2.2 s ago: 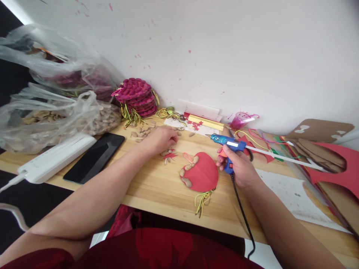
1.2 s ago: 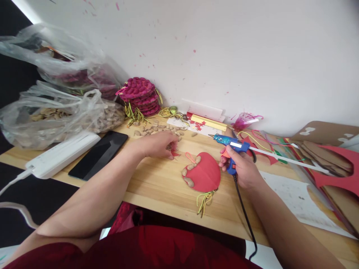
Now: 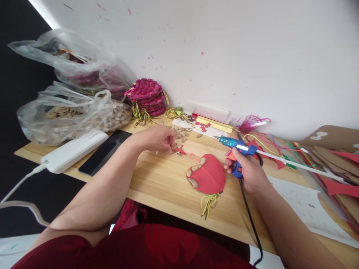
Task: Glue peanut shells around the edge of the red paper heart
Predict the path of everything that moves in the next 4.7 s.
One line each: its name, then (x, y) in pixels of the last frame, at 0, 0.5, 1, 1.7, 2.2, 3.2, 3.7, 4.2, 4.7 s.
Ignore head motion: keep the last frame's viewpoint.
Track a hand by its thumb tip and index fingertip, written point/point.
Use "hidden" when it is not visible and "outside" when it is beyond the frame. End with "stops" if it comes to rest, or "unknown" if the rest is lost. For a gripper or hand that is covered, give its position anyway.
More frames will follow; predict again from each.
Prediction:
blue hot glue gun: (239, 147) (239, 147) (239, 147) (235, 150) (240, 148) (247, 146) (245, 145) stops
left hand: (169, 150)/(171, 148) (179, 160)/(173, 151) (170, 126)/(167, 128) (164, 122)/(162, 124) (193, 176)/(197, 157) (164, 121)/(161, 127) (156, 121)/(160, 122) (169, 123)/(170, 124) (162, 119)/(162, 119)
right hand: (232, 147)/(228, 155) (232, 147)/(228, 155) (231, 147)/(227, 155) (228, 155)/(223, 161) (231, 150)/(227, 157) (238, 145)/(233, 152) stops

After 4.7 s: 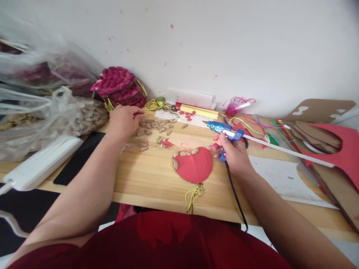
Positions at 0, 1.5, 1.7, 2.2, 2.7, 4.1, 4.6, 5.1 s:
peanut shell: hidden hidden hidden (153, 120) (166, 144) (162, 160) stops
left hand: (141, 114)/(142, 113) (148, 120)/(146, 120) (148, 121)/(145, 120) (155, 121)/(156, 120) (164, 143)/(166, 144) (170, 123)/(171, 126) (171, 122)/(171, 125) (192, 149)/(191, 150)

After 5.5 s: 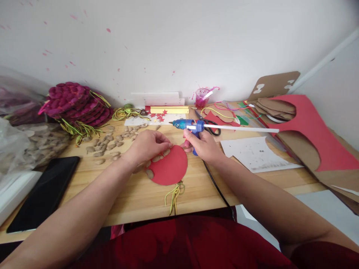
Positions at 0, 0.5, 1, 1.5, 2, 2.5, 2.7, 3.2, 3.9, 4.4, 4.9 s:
blue hot glue gun: (191, 126) (191, 126) (191, 126) (191, 126) (197, 121) (193, 129) stops
peanut shell: (171, 146) (172, 146) (172, 146) (172, 147) (168, 138) (154, 124) (155, 125) stops
left hand: (170, 145)/(168, 146) (170, 147)/(170, 147) (169, 145)/(171, 147) (170, 146)/(171, 147) (170, 139)/(168, 140) (155, 124)/(152, 132) stops
right hand: (181, 130)/(185, 137) (182, 130)/(184, 136) (181, 130)/(184, 136) (181, 131)/(184, 137) (191, 122)/(187, 132) (189, 134)/(183, 145) (187, 134)/(184, 147) (185, 137)/(184, 149) stops

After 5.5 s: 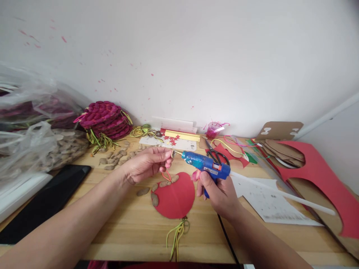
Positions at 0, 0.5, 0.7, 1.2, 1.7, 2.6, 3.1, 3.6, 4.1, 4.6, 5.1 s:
right hand: (200, 170)/(198, 181) (200, 170)/(198, 180) (201, 170)/(198, 180) (200, 170)/(198, 182) (200, 170)/(198, 181) (200, 169)/(198, 181) (197, 175)/(196, 184) (196, 175)/(196, 185) (196, 174)/(196, 182) (197, 174)/(196, 182) (204, 159)/(198, 170)

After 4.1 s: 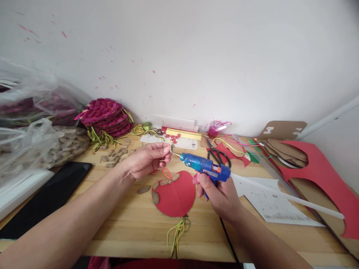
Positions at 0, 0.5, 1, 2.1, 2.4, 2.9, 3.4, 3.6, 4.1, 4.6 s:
blue hot glue gun: (206, 167) (206, 167) (211, 156) stops
peanut shell: (172, 149) (172, 149) (175, 152) (186, 174) stops
left hand: (173, 150)/(167, 154) (173, 150)/(167, 154) (175, 154)/(171, 155) (181, 172)/(181, 175) (182, 173)/(181, 177) (183, 173)/(182, 177) (183, 173)/(182, 177) (183, 173)/(182, 177) (183, 173)/(181, 177) (179, 167)/(183, 169)
right hand: (198, 173)/(197, 181) (198, 173)/(197, 181) (206, 158)/(199, 169) (207, 155)/(199, 168) stops

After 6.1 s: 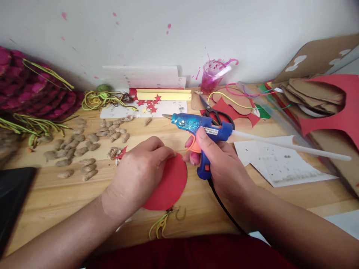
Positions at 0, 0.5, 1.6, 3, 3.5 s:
left hand: (166, 153)/(172, 155) (150, 157)/(171, 152) (160, 162)/(172, 154) (161, 168)/(168, 158) (166, 168)/(167, 160)
right hand: (198, 128)/(188, 146) (202, 119)/(195, 140) (200, 114)/(195, 138) (189, 129)/(189, 141) (187, 131)/(188, 142)

